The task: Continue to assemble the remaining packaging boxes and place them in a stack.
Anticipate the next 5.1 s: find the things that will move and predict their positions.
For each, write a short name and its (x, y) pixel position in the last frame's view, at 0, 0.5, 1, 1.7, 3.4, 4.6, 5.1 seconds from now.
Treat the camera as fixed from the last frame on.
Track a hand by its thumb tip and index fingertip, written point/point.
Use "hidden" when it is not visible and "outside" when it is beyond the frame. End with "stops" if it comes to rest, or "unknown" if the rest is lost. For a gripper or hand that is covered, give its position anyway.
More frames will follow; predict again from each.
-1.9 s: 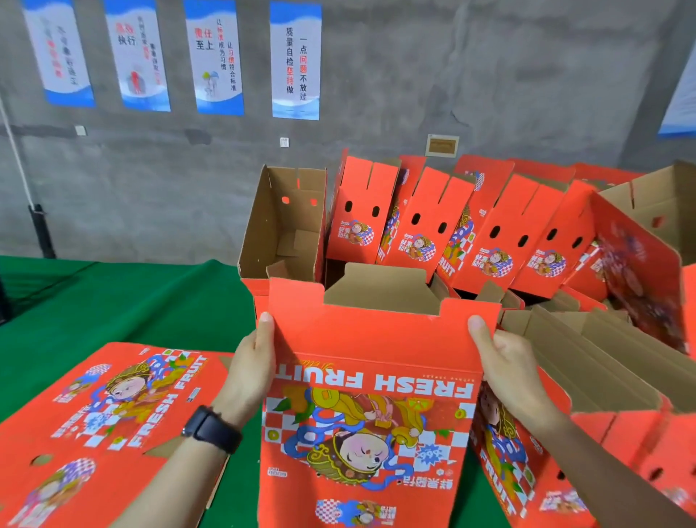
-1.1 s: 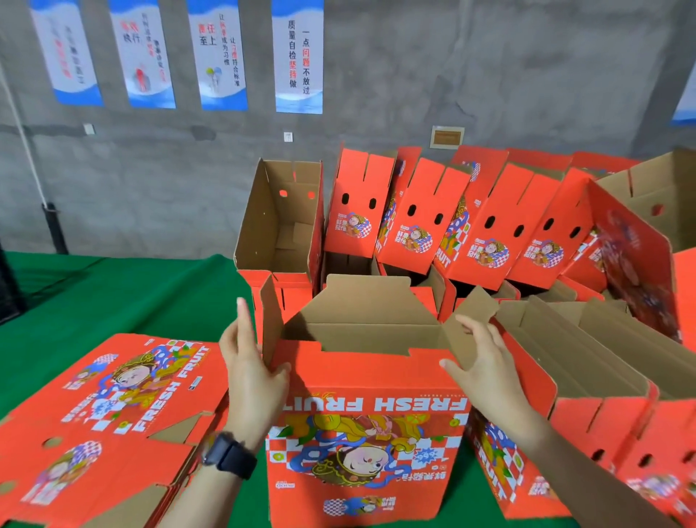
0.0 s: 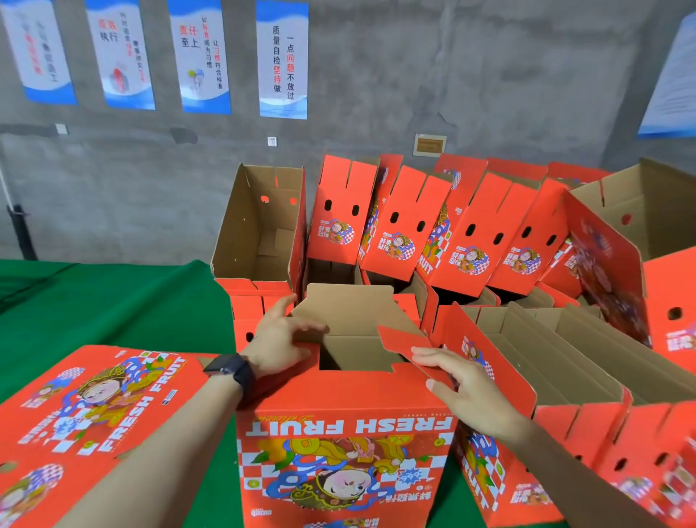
red Fresh Fruit cardboard box: (346, 425) (336, 428) (336, 438) (336, 440) (324, 445) (552, 243) (643, 251)
left hand: (306, 350)/(325, 324) (297, 352)/(301, 331) (305, 318)/(302, 339) (315, 386)/(299, 342) (215, 394)/(235, 392) (514, 351)/(494, 301) (625, 322)/(588, 271)
right hand: (427, 380)/(409, 357) (407, 348)/(400, 372) (387, 328)/(393, 342) (366, 373)/(377, 350) (423, 437)/(415, 398) (557, 326)/(583, 252) (640, 316)/(652, 255)

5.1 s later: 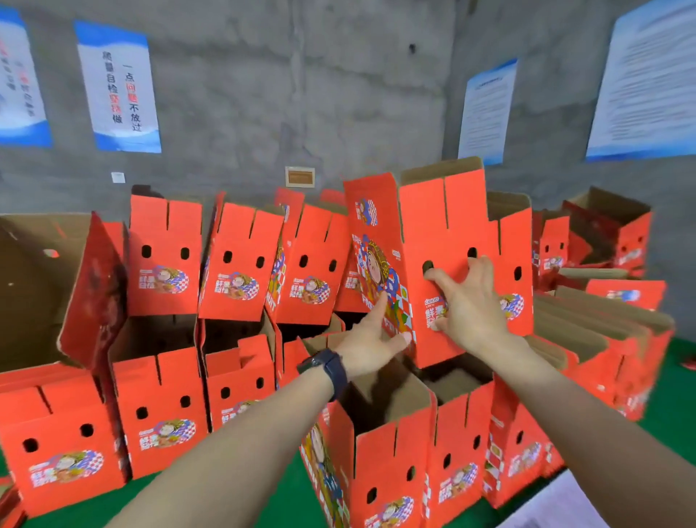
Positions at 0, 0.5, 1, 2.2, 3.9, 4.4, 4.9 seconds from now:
red Fresh Fruit cardboard box: (419, 267) (438, 263) (429, 262) hidden hidden (384, 272) (384, 272)
left hand: (412, 334)/(386, 290) (435, 344)/(423, 296) (415, 349)/(412, 314) outside outside unknown
right hand: (429, 324)/(428, 269) (440, 310)/(443, 271) (425, 307)/(411, 282) outside outside outside (197, 445)/(203, 383)

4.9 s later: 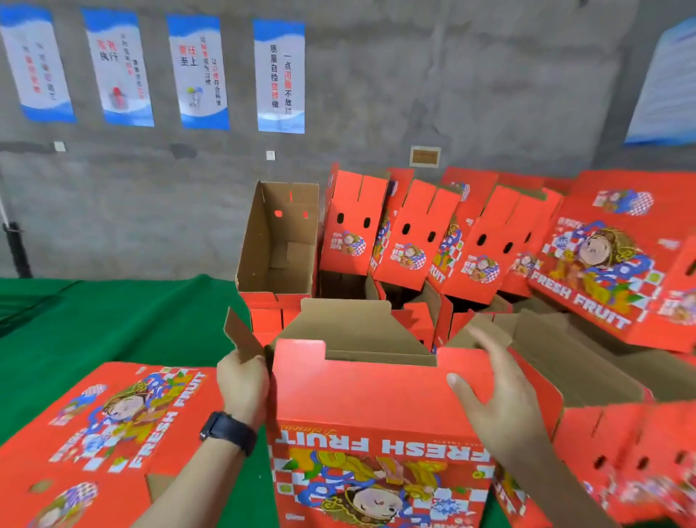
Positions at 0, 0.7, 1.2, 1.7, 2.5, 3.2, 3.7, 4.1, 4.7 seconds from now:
red Fresh Fruit cardboard box: (381, 430) (377, 435) (376, 437) (374, 430) (374, 427) (374, 442) (371, 442) (373, 453) (375, 429)
left hand: (252, 354)/(259, 368) (277, 371)/(279, 329) (276, 371)/(286, 346) (325, 380)/(336, 338) (325, 378)/(338, 334) (340, 379)/(317, 349) (339, 377)/(315, 346) (284, 350)/(285, 369) (297, 388)/(297, 401)
right hand: (449, 373)/(459, 327) (420, 382)/(418, 358) (393, 374)/(390, 344) (395, 376)/(402, 336) (420, 348)/(417, 340) (403, 382)/(400, 337) (395, 377)/(400, 334) (453, 349)/(452, 370) (460, 383)/(447, 365)

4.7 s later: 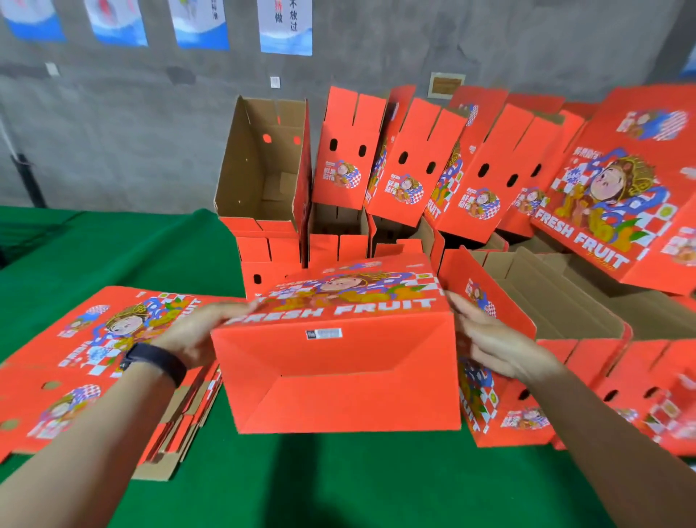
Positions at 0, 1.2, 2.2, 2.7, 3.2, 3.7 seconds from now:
red Fresh Fruit cardboard box: (343, 348) (641, 196) (652, 199) (641, 195) hidden hidden
red Fresh Fruit cardboard box: (87, 359) (87, 359) (87, 359) (87, 359) (87, 359) (66, 356)
left hand: (264, 306)/(267, 319) (587, 279)/(562, 226) (604, 284)/(595, 242) (486, 274)/(494, 262) (209, 353)/(218, 344) (147, 414)/(141, 377)
right hand: (433, 311)/(424, 295) (625, 269)/(645, 212) (631, 251)/(654, 191) (588, 257)/(589, 231) (259, 320)/(250, 307) (172, 387)/(200, 352)

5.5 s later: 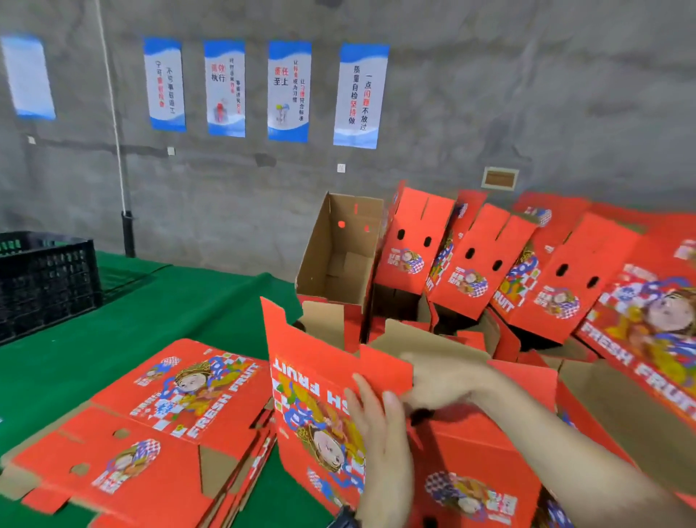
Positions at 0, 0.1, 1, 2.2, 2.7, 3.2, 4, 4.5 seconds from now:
red Fresh Fruit cardboard box: hidden (407, 438) (386, 443) (404, 458) (413, 484) (412, 486) (408, 470) (405, 478)

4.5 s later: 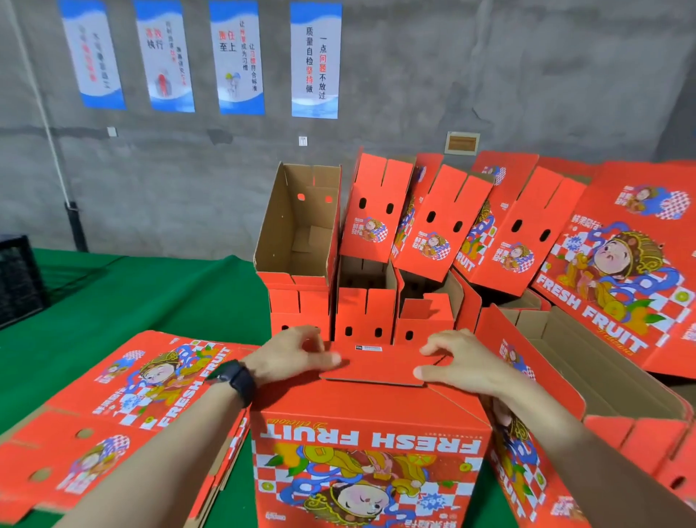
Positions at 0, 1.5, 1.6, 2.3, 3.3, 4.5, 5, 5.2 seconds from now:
red Fresh Fruit cardboard box: (368, 435) (366, 448) (365, 446) (365, 419) (570, 261) (625, 260) (610, 264) (604, 264)
left hand: (338, 356)/(322, 358) (304, 324)/(286, 356) (291, 327)/(282, 351) (258, 390)/(276, 385) (535, 379)/(494, 303) (600, 336)/(555, 272) (587, 343)/(542, 283) (577, 339)/(538, 279)
right hand: (413, 372)/(415, 355) (451, 348)/(447, 370) unknown

